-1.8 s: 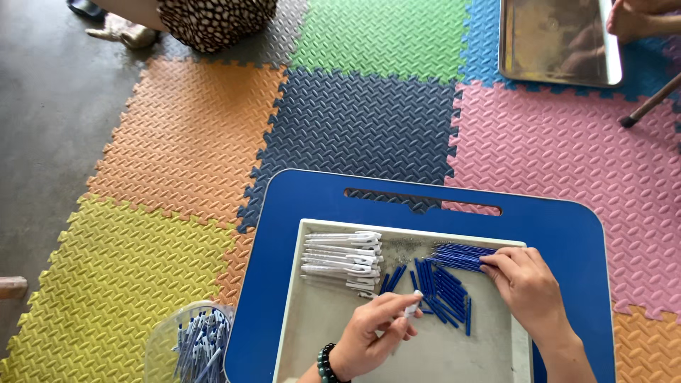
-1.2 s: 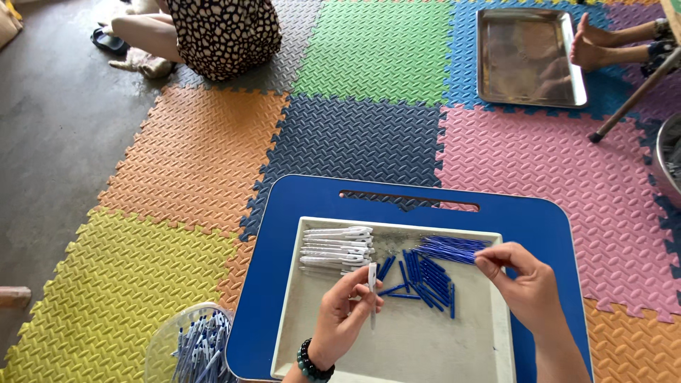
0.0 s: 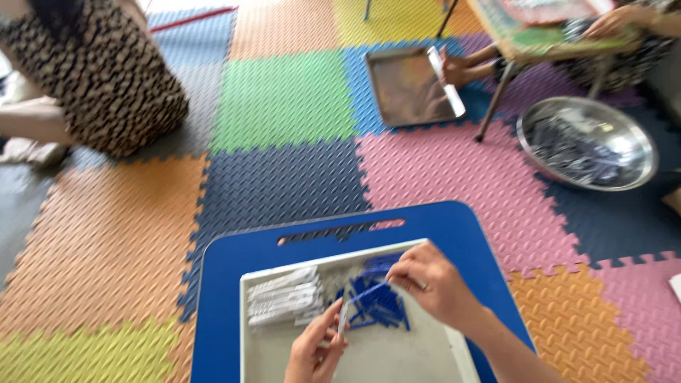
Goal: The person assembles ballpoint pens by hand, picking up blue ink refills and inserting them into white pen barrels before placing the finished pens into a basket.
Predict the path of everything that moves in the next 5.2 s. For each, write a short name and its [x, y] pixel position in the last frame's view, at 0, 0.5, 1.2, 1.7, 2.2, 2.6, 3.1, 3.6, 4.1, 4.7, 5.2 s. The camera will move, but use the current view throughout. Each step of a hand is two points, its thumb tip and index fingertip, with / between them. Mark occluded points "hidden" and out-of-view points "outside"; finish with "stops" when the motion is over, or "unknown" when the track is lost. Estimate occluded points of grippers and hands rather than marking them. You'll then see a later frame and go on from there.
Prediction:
white pen barrel: [343, 319] [362, 341] [361, 326] [347, 318] [351, 317] [346, 318] [324, 294] [329, 312] [346, 315] stops
thin blue ink refill: [368, 292] [382, 295] hidden hidden hidden hidden hidden hidden hidden hidden hidden
short blue pen plunger: hidden hidden hidden hidden [367, 324] [363, 317] [347, 264] [349, 285] [362, 281] [358, 285] [355, 290]
left hand: [339, 335]/[340, 302] [357, 352]/[367, 319] [361, 326]/[349, 295] [350, 319]/[344, 293] [354, 320]/[352, 300] [347, 322]/[344, 293] [322, 301]/[320, 275] [330, 319]/[331, 293] [341, 326]/[346, 304] stops
right hand: [390, 280]/[389, 277] [388, 279]/[383, 264] [398, 308]/[391, 296] [380, 316]/[381, 307] [376, 321]/[370, 307] [367, 313]/[369, 310] [354, 276]/[350, 265] [364, 284]/[355, 282] [363, 276]/[361, 264] [358, 279]/[356, 276] [353, 286]/[354, 289]

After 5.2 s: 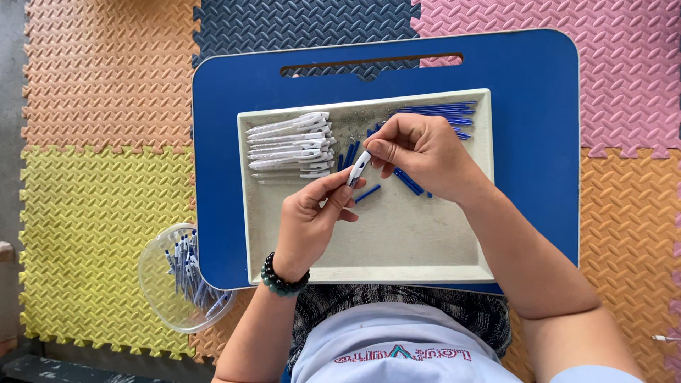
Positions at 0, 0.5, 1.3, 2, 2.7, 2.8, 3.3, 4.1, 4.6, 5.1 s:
white pen barrel: [354, 177] [280, 181] hidden hidden hidden hidden hidden hidden hidden hidden
white pen barrel: hidden hidden [286, 179] [360, 204] [368, 210] [357, 206] [340, 197] [345, 200] [328, 194] [328, 187]
thin blue ink refill: hidden hidden hidden hidden hidden hidden [425, 133] [380, 169] hidden hidden
left hand: [349, 190]/[353, 169] [280, 196]/[280, 175] [275, 187]/[290, 178] [355, 214]/[359, 204] [359, 221]/[363, 209] [350, 222]/[353, 207] [334, 213]/[338, 197] [334, 213]/[340, 196] [325, 212]/[322, 191] [329, 208]/[320, 187]
right hand: [370, 145]/[369, 149] [352, 128]/[347, 127] [348, 141]/[347, 139] [374, 180]/[371, 169] [393, 186]/[384, 179] [419, 158]/[414, 151] [450, 134]/[450, 134] [414, 148]/[404, 157] [357, 160]/[348, 154] [368, 164]/[366, 160]

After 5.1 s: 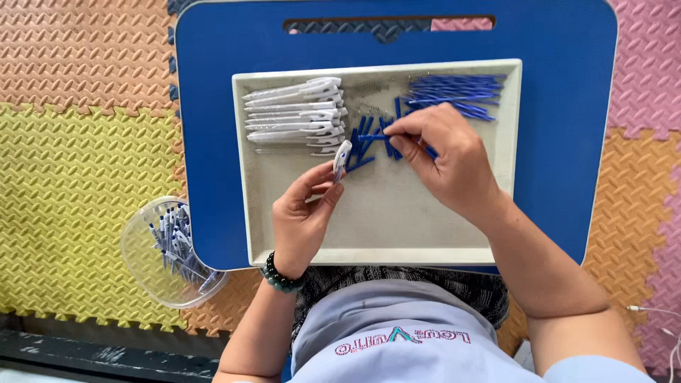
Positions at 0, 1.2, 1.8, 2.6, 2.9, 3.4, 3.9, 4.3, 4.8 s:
white pen barrel: [339, 167] [359, 164] [356, 160] [187, 177] [164, 236] hidden hidden hidden hidden
white pen barrel: hidden hidden hidden hidden hidden [296, 130] [309, 144] [354, 167] [345, 172]
short blue pen plunger: [373, 137] [385, 130] [379, 131] [190, 147] hidden hidden hidden hidden hidden
left hand: [340, 190]/[330, 166] [349, 183]/[349, 170] [349, 178]/[348, 164] [198, 196]/[189, 179] [173, 233]/[160, 222] [289, 147]/[295, 128] [308, 157]/[312, 142] [346, 180]/[351, 166] [341, 184]/[348, 170]
right hand: [389, 144]/[388, 139] [389, 122]/[387, 115] [378, 127]/[376, 128] [384, 94]/[379, 91] [369, 116]/[375, 117] [387, 132]/[382, 127] [394, 130]/[395, 120] [371, 145]/[375, 134] [457, 115]/[455, 111]

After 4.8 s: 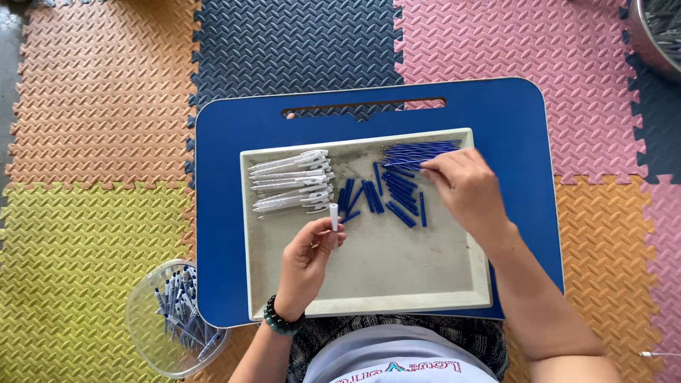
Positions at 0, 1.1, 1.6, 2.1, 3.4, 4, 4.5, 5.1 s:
white pen barrel: [334, 223] [349, 229] [309, 229] [324, 233] [358, 245] [356, 315] [343, 290] [341, 333]
thin blue ink refill: [409, 166] [383, 200] hidden hidden hidden hidden hidden hidden
short blue pen plunger: [349, 217] [349, 217] [349, 217] [348, 220] [372, 211] hidden hidden hidden
left hand: [331, 235]/[337, 222] [343, 242]/[348, 226] [311, 238]/[313, 221] [323, 240]/[326, 223] [358, 257]/[359, 238] [355, 320]/[356, 294] [344, 298]/[343, 276] [341, 342]/[346, 311]
right hand: [425, 171]/[422, 168] [409, 180]/[401, 184] [339, 207]/[344, 208] [348, 214]/[356, 214] [374, 202]/[374, 194] [371, 281]/[373, 280] [351, 255]/[361, 259] [353, 301]/[353, 293]

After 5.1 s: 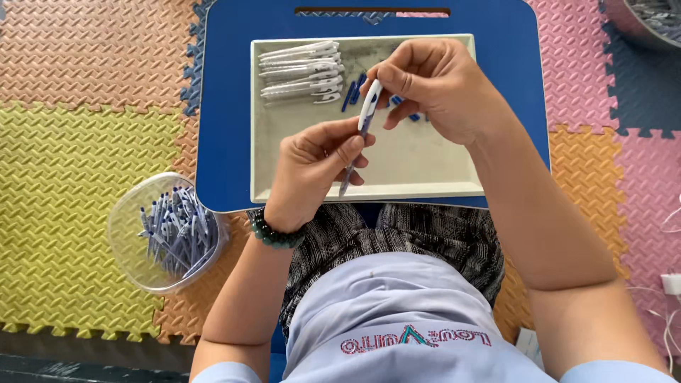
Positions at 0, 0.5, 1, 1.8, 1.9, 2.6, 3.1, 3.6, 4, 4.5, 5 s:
white pen barrel: [361, 132] [345, 145] [267, 141] hidden hidden hidden hidden hidden hidden hidden hidden
white pen barrel: hidden hidden hidden hidden hidden [307, 158] [308, 164] [349, 171] [361, 176] stops
blue lap table: [372, 96] [372, 96] [372, 96] [372, 96] [381, 96] [384, 153] [390, 157] stops
left hand: [360, 143]/[365, 120] [342, 154]/[350, 136] [264, 161]/[263, 142] [214, 158]/[183, 145] [204, 158]/[190, 151] [206, 215]/[194, 211] [307, 169]/[306, 159] [350, 186]/[352, 171] [360, 191]/[363, 176] stops
right hand: [381, 70]/[377, 80] [364, 86]/[358, 95] [378, 110]/[372, 102] [476, 168]/[497, 146] [525, 154]/[564, 131] [550, 190]/[569, 172] [371, 126]/[381, 127] [382, 129]/[382, 125] [381, 144]/[384, 138] [443, 137]/[442, 126] [452, 136]/[459, 137]

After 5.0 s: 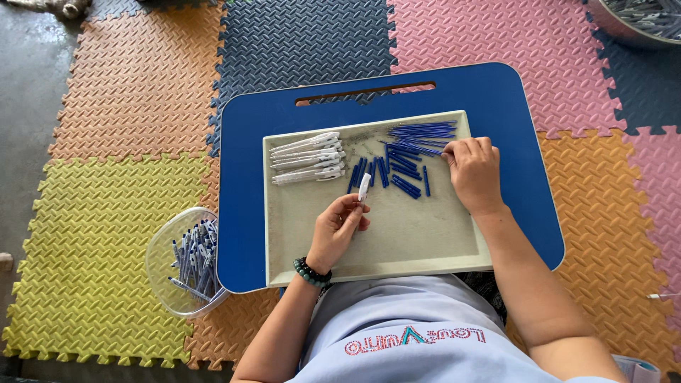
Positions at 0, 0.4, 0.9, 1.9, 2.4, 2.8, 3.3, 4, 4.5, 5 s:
white pen barrel: [362, 197] [361, 197] [366, 199] [367, 198] [367, 199] [363, 202] [348, 202] [349, 191] [362, 179] [353, 182]
thin blue ink refill: [421, 149] [419, 151] [411, 169] hidden hidden hidden hidden hidden hidden hidden
short blue pen plunger: [427, 181] [427, 181] [427, 181] [427, 181] [433, 177] [387, 151] [367, 179] [376, 146] [409, 137] [380, 150]
left hand: [359, 210]/[362, 198] [359, 211]/[363, 200] [361, 212]/[366, 201] [361, 212]/[365, 201] [359, 211]/[365, 201] [358, 215]/[362, 200] [341, 221]/[345, 206] [337, 206]/[344, 190] [359, 198]/[367, 180] [345, 202]/[351, 184]
right hand: [442, 153]/[448, 154] [444, 152]/[443, 153] [437, 156]/[437, 157] [425, 177]/[426, 163] [436, 181]/[426, 169] [385, 160]/[383, 138] [365, 186]/[361, 179] [367, 156]/[362, 144] [405, 135]/[402, 120] [383, 143]/[373, 143]

